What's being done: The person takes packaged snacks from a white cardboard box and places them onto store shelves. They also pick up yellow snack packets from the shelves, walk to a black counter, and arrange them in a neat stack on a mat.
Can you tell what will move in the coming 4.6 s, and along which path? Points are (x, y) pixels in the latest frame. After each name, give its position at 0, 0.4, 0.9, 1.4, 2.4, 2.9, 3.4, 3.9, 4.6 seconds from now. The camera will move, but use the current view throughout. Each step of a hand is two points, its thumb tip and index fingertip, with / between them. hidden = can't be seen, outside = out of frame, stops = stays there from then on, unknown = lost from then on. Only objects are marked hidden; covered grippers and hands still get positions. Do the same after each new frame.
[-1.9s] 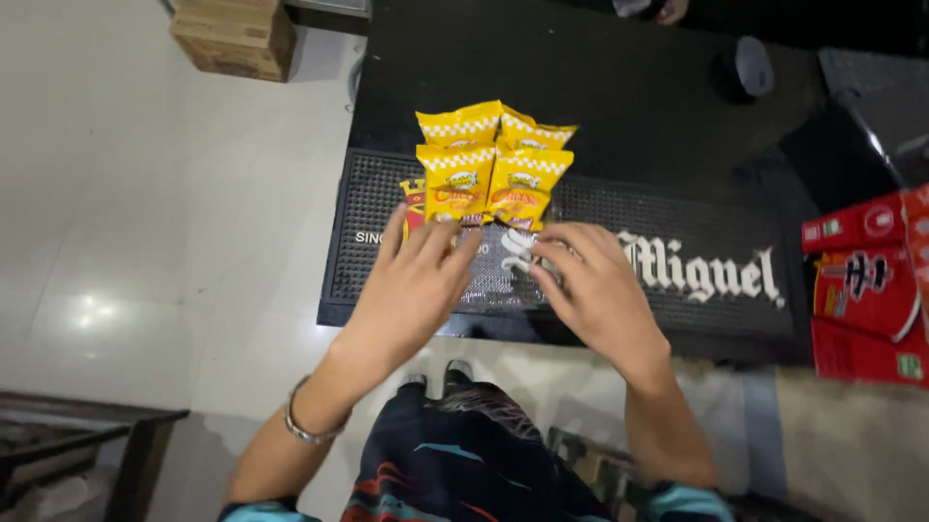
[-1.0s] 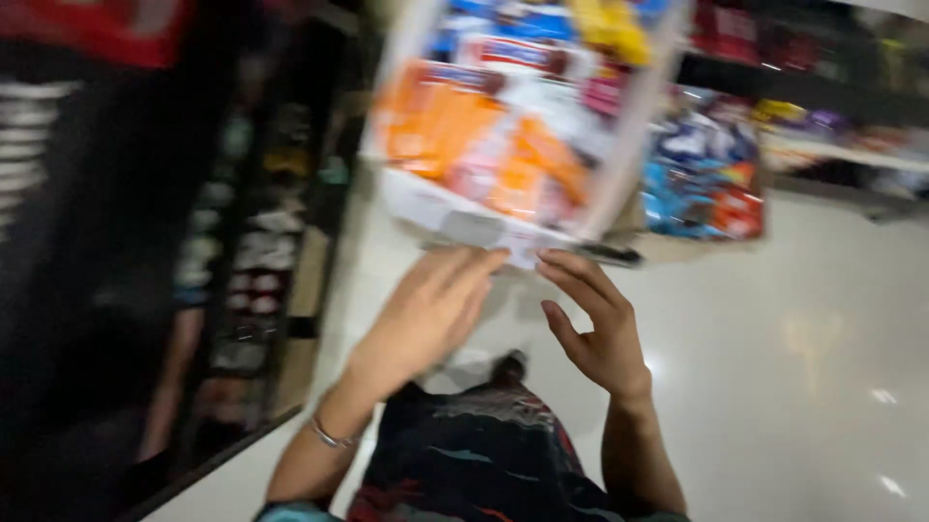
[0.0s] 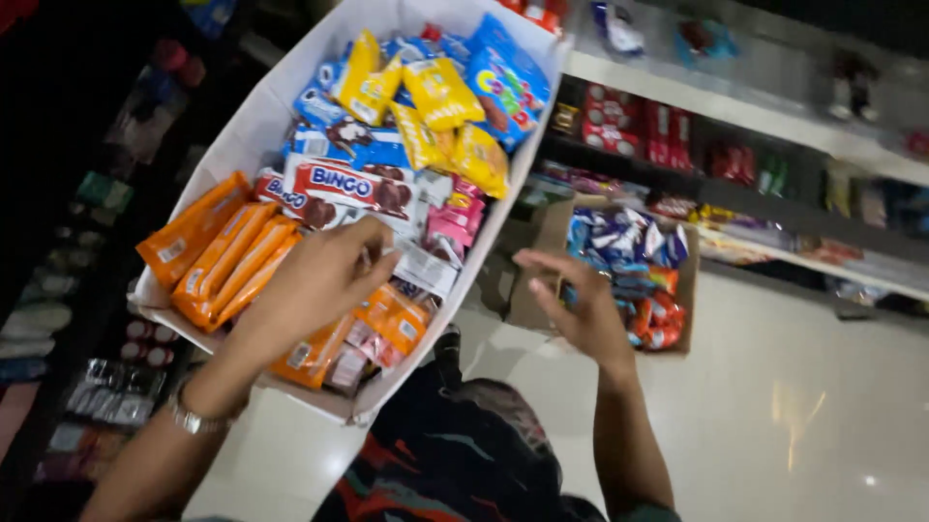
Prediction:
yellow cheese cake snack packet: (418, 139) (416, 122) (392, 149) (243, 434) outside outside outside outside outside
left hand: (392, 259)/(378, 247) (416, 134)/(398, 158) (379, 176)/(378, 181) (293, 459)/(270, 469) outside unknown
right hand: (532, 284)/(526, 253) (517, 157)/(510, 139) (427, 134)/(410, 116) (324, 459)/(133, 502) outside outside outside outside outside

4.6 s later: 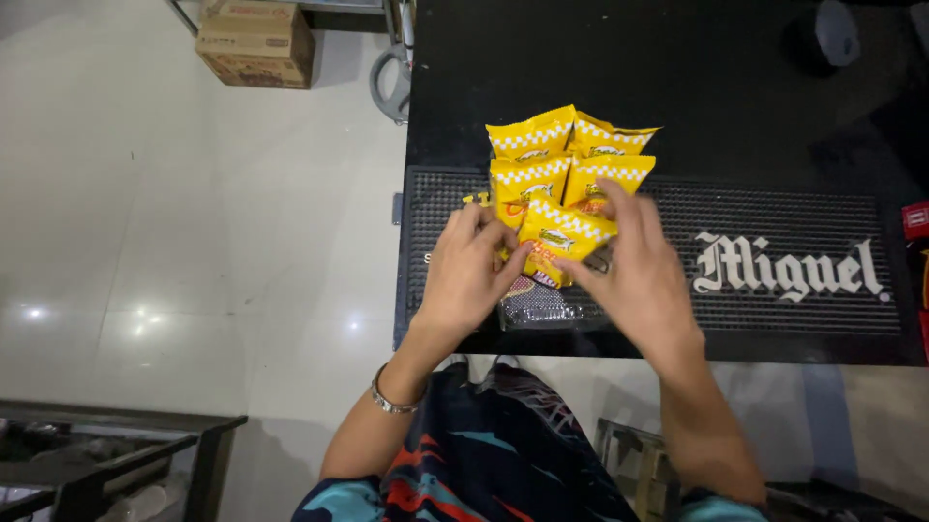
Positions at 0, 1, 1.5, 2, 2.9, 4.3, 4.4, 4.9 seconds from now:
yellow cheese cake snack packet: (560, 242) (543, 236) (535, 236) stops
left hand: (527, 253)/(509, 244) (524, 252)/(504, 232) (685, 413)/(701, 394) outside outside outside outside outside
right hand: (564, 262)/(604, 181) (545, 267)/(569, 243) (707, 400)/(729, 391) outside outside outside outside outside

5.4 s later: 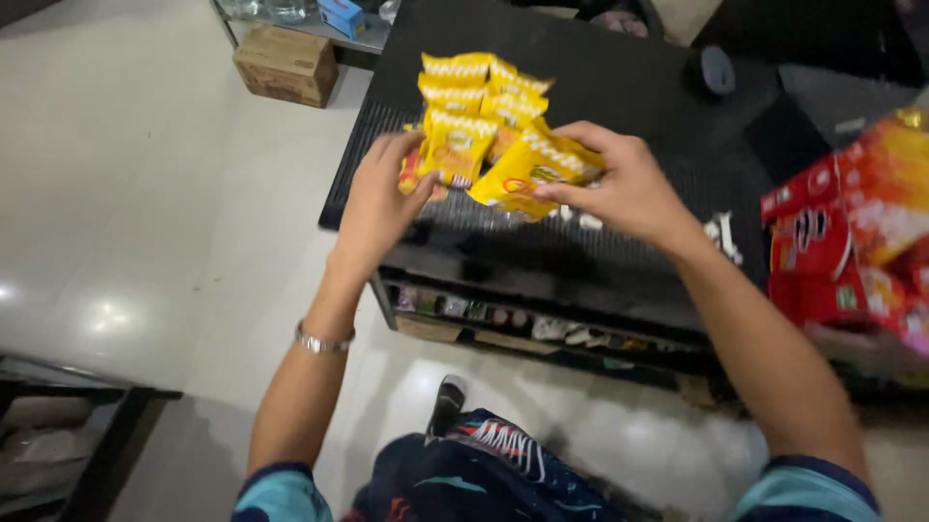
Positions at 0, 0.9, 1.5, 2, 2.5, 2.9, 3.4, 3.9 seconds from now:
yellow cheese cake snack packet: (456, 149) (454, 149) (447, 146) (452, 139) (451, 135) (444, 131) (449, 134) (447, 121)
yellow cheese cake snack packet: (531, 174) (491, 145) (489, 143) (498, 140) (502, 147) (505, 153) (505, 141) (502, 129)
left hand: (432, 170)/(419, 136) (452, 152)/(453, 107) (432, 165)/(449, 106) (444, 165)/(442, 98) (437, 156)/(451, 113) (454, 191)/(459, 173) (456, 215)/(456, 177) (462, 202)/(458, 189)
right hand: (540, 196)/(552, 145) (493, 157)/(496, 115) (489, 177)/(483, 126) (487, 174)/(478, 131) (486, 190)/(493, 169) (475, 207)/(495, 209) (474, 217)/(483, 178) (485, 183)/(490, 173)

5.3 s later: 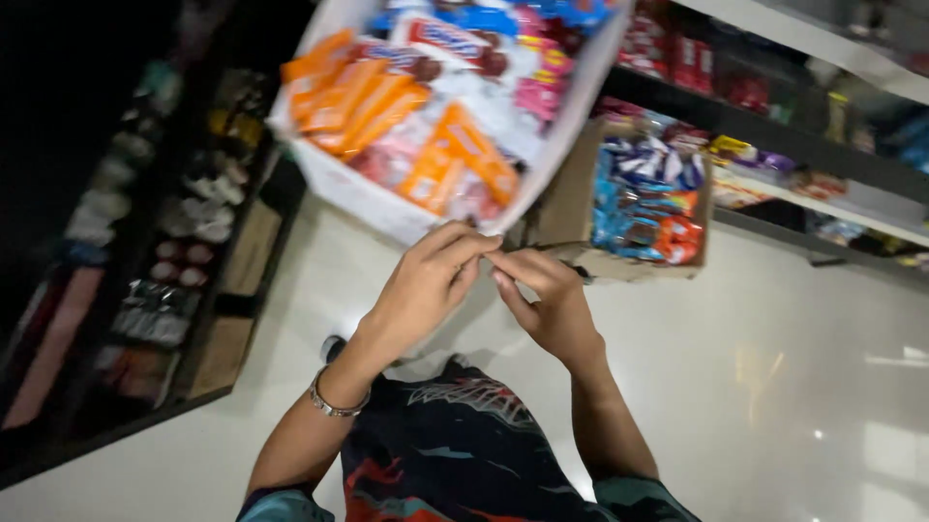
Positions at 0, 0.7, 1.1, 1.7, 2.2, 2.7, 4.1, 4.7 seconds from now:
yellow cheese cake snack packet: hidden outside outside (484, 4) (244, 301) outside outside outside
left hand: (477, 261)/(496, 241) (555, 128)/(568, 119) (536, 92)/(518, 69) (480, 80)/(403, 45) (291, 344)/(313, 324) (18, 503)/(42, 455) outside (111, 301)/(93, 271)
right hand: (497, 279)/(492, 253) (578, 161)/(565, 138) outside outside/(429, 14) (197, 244)/(240, 260) outside outside (207, 316)/(191, 295)

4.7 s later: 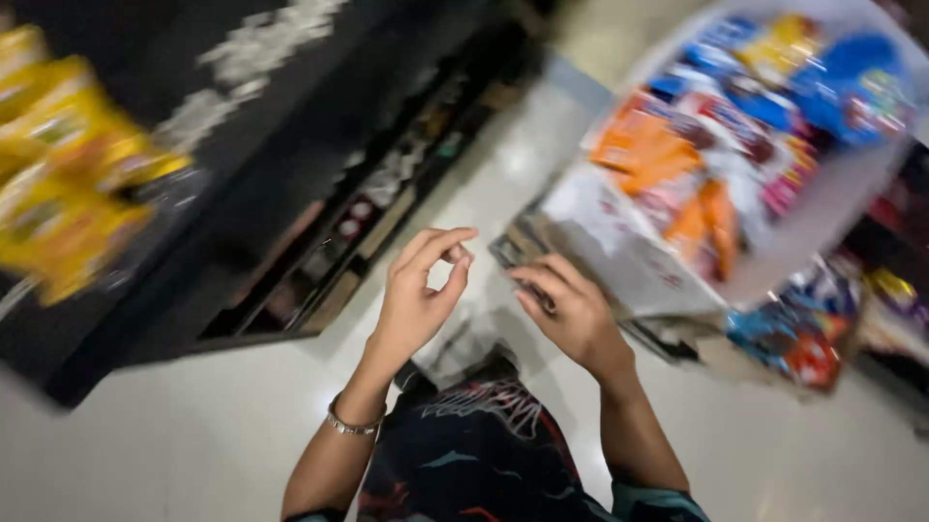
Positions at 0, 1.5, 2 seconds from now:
yellow cheese cake snack packet: (781, 48) (780, 35) (840, 129)
left hand: (467, 260)/(474, 234) (816, 122)/(815, 79) (861, 147)/(832, 95)
right hand: (516, 295)/(515, 275) (808, 53)/(793, 34) (845, 106)/(837, 99)

